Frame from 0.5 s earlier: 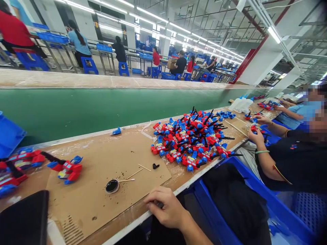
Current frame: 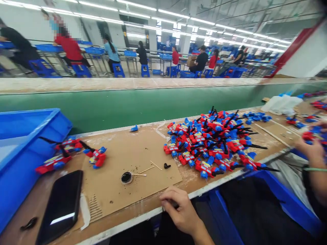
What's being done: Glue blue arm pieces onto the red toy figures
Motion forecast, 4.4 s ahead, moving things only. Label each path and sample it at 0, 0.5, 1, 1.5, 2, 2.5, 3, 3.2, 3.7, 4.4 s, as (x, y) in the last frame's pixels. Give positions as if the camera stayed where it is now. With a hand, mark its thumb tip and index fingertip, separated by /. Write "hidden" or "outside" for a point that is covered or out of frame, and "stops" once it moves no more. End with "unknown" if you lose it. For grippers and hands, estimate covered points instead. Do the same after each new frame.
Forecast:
red and blue toy robot figure: (96, 157) (96, 157) (96, 157) (96, 157) (96, 157) (94, 152) outside outside (58, 237) (84, 231)
blue plastic toy limb piece: hidden hidden (145, 129) (101, 221) (125, 175) (126, 169) (126, 170) (121, 176) (121, 168) (109, 199)
right hand: (163, 202)/(159, 202) (168, 205)/(163, 208) (181, 192)/(177, 189) (112, 225)/(112, 199) (126, 179)/(120, 172) (125, 174)/(120, 167) (125, 174)/(122, 166) (121, 182)/(116, 177) (122, 173)/(119, 160) (112, 204)/(106, 188)

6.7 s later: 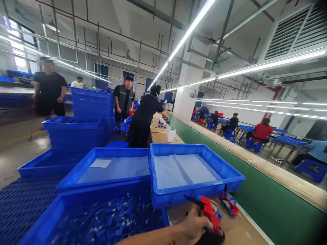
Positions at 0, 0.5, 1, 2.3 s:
red and blue toy robot figure: (210, 212) (193, 218) (178, 226) outside
left hand: (213, 226)/(218, 206) (198, 239)/(200, 211) (174, 211)/(184, 215) outside

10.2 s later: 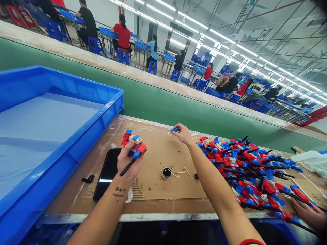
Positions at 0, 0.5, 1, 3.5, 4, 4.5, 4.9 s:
red and blue toy robot figure: (133, 144) (129, 143) (135, 166) hidden hidden outside outside
blue plastic toy limb piece: (174, 129) (169, 140) (174, 140) hidden hidden (179, 142) (179, 142)
blue plastic toy limb piece: hidden hidden hidden hidden hidden (128, 240) (172, 179)
left hand: (135, 142)/(133, 138) (130, 140)/(128, 134) (145, 165)/(136, 154) outside unknown
right hand: (172, 134)/(173, 131) (170, 143)/(167, 141) (175, 143)/(171, 141) unknown

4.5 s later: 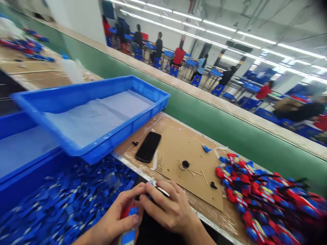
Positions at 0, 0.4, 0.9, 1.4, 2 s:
red and blue toy robot figure: (129, 221) (143, 198) (142, 199) (141, 199) (162, 166)
blue plastic toy limb piece: (152, 185) (193, 168) (195, 164) (195, 160) (201, 159)
left hand: (140, 216)/(144, 189) (153, 192)/(154, 177) unknown
right hand: (150, 204)/(142, 197) (191, 172)/(191, 165) (193, 168)/(196, 160) (192, 161)/(196, 158) (197, 157)/(199, 157)

